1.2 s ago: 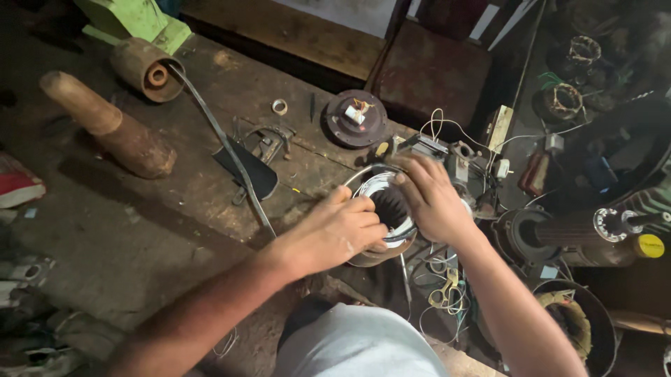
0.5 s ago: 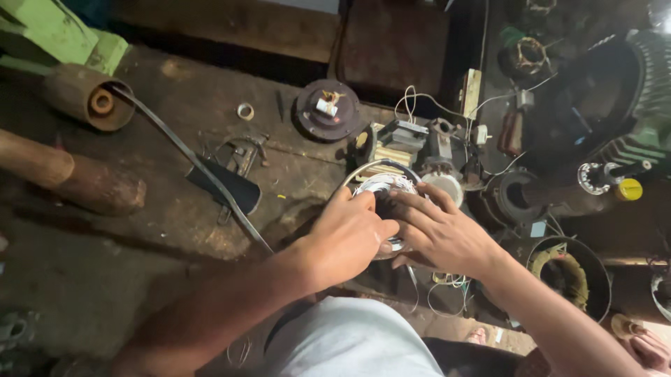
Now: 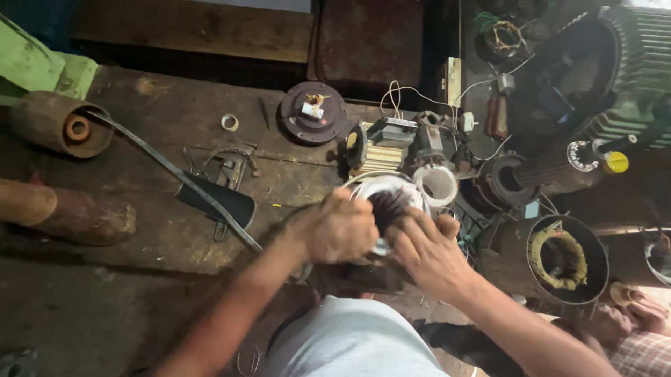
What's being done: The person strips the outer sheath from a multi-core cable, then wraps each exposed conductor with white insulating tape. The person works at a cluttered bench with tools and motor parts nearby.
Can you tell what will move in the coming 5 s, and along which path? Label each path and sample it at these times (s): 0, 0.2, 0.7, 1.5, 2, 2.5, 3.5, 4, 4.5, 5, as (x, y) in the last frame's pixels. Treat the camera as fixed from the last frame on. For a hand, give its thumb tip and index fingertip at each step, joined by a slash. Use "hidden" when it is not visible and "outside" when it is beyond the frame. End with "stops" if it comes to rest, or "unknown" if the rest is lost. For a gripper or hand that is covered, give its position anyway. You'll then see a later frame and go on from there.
motor stator with white windings: (386, 215) (385, 202) (380, 203) (372, 203) (375, 203) (374, 203) (383, 207) stops
left hand: (368, 246)/(369, 241) (362, 221)/(366, 211) (354, 217)/(349, 217) (373, 237)/(375, 200) (401, 235)/(375, 216) (401, 226)/(378, 218) (389, 236)/(382, 239) (369, 220)/(377, 196) (372, 158)/(367, 118) (368, 219)/(379, 211)
right hand: (390, 261)/(390, 231) (374, 248)/(379, 214) (367, 245)/(376, 214) (385, 242)/(383, 202) (421, 200)/(417, 173) (401, 179)/(385, 158) (412, 224)/(400, 227) (409, 216)/(399, 215) (419, 215)/(407, 215) (401, 219)/(404, 218)

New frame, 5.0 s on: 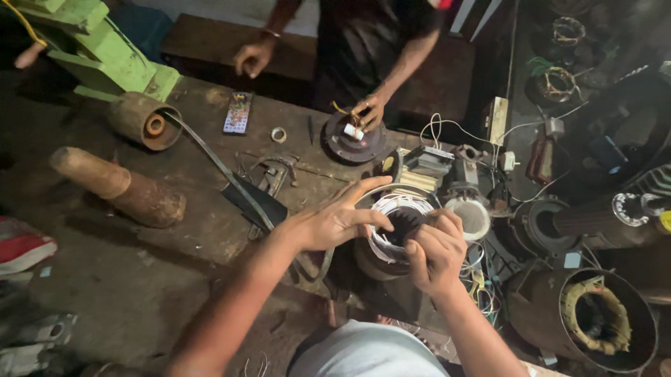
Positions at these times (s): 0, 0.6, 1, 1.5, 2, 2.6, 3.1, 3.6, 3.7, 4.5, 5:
roll of white tape: (467, 219) (467, 219) (467, 219) (466, 221) (483, 219) (587, 206) (487, 218) (475, 220) stops
scissors with yellowish handles: (474, 281) (474, 281) (474, 281) (474, 281) (474, 281) (474, 281) (474, 281) (474, 281) (474, 281) (415, 287) (447, 358)
strip of white tape: hidden hidden hidden hidden hidden (533, 328) (449, 326) (440, 320) (449, 303) (405, 282) (397, 294)
left hand: (375, 236)/(387, 228) (372, 234)/(378, 222) (401, 259)/(395, 238) (411, 275)/(405, 242) (454, 338)/(451, 315) (491, 370)/(481, 361) (421, 365)/(421, 361) (406, 338)/(410, 338) (396, 316)/(396, 318) (380, 306)/(384, 308) (377, 306)/(377, 305)
right hand: (406, 238)/(410, 239) (404, 243)/(413, 246) (422, 249)/(431, 221) (469, 243)/(481, 231) (492, 241)/(504, 241) (595, 249)/(607, 240) (482, 240)/(494, 223) (472, 328)/(463, 318) (533, 288)/(529, 280) (410, 305)/(415, 301) outside

